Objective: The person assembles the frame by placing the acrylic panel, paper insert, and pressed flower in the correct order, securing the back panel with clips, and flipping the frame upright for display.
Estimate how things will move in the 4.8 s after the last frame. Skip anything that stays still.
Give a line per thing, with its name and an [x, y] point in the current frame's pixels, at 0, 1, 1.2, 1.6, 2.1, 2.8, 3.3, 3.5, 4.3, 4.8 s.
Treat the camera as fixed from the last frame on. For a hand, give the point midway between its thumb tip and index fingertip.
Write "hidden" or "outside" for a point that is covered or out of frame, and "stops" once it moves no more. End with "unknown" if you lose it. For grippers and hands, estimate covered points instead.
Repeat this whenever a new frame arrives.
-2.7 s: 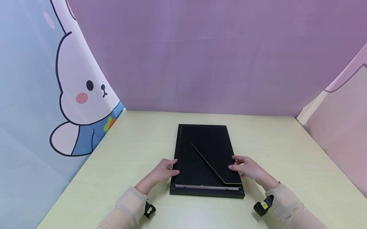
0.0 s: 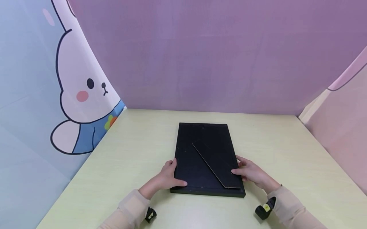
right hand: [232, 163] [233, 163] [238, 169] [238, 174] [236, 175] [234, 174] [233, 173] [233, 173] [235, 175] [238, 176]

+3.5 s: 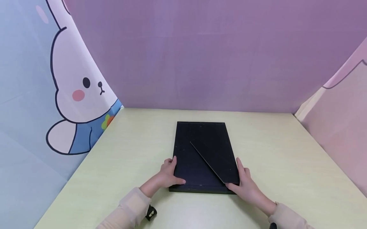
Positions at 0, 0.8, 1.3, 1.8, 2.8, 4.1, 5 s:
right hand: [231, 171] [233, 173] [236, 174] [237, 159] [226, 132] [218, 128] [221, 131]

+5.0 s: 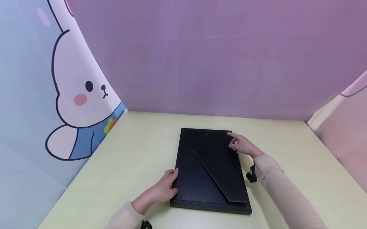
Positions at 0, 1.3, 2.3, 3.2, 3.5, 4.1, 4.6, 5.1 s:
left hand: [177, 179] [176, 188] [176, 190] [176, 191] [177, 191] [177, 189] [177, 171] [180, 152]

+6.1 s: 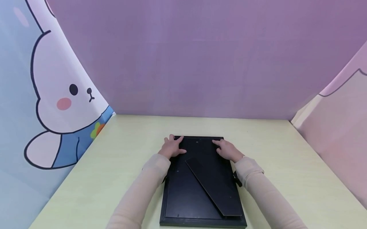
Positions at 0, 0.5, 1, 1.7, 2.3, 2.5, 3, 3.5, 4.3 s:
left hand: [183, 143] [184, 143] [184, 144] [184, 145] [183, 144] [182, 143] [177, 143] [175, 147] [170, 154]
right hand: [214, 145] [214, 145] [214, 145] [214, 145] [214, 146] [215, 146] [217, 145] [219, 148] [223, 153]

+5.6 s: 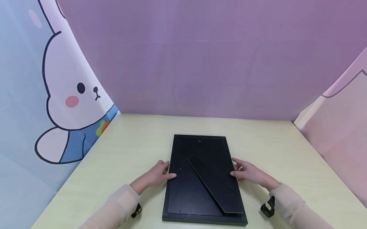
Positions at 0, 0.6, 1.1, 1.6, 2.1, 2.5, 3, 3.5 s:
black picture frame: [202, 174] [202, 174] [202, 175] [202, 175] [202, 174] [203, 169] [202, 162] [203, 154]
black back panel with kickstand: [202, 174] [202, 174] [202, 174] [202, 174] [202, 173] [203, 168] [202, 162] [203, 154]
left hand: [173, 169] [174, 173] [175, 175] [175, 174] [175, 173] [171, 166] [170, 159] [169, 154]
right hand: [230, 166] [230, 169] [227, 171] [227, 172] [228, 171] [228, 166] [228, 160] [230, 155]

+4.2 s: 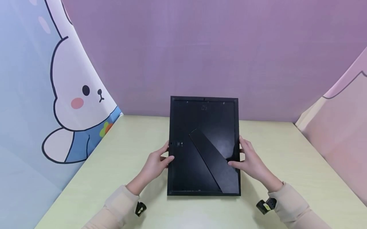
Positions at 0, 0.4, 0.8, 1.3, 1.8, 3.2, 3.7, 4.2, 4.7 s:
black picture frame: hidden [204, 141] [204, 138] [205, 134] [203, 133] [201, 131] [202, 133] [204, 135] [206, 136]
black back panel with kickstand: hidden [204, 141] [204, 138] [205, 135] [203, 134] [201, 133] [202, 135] [204, 137] [206, 139]

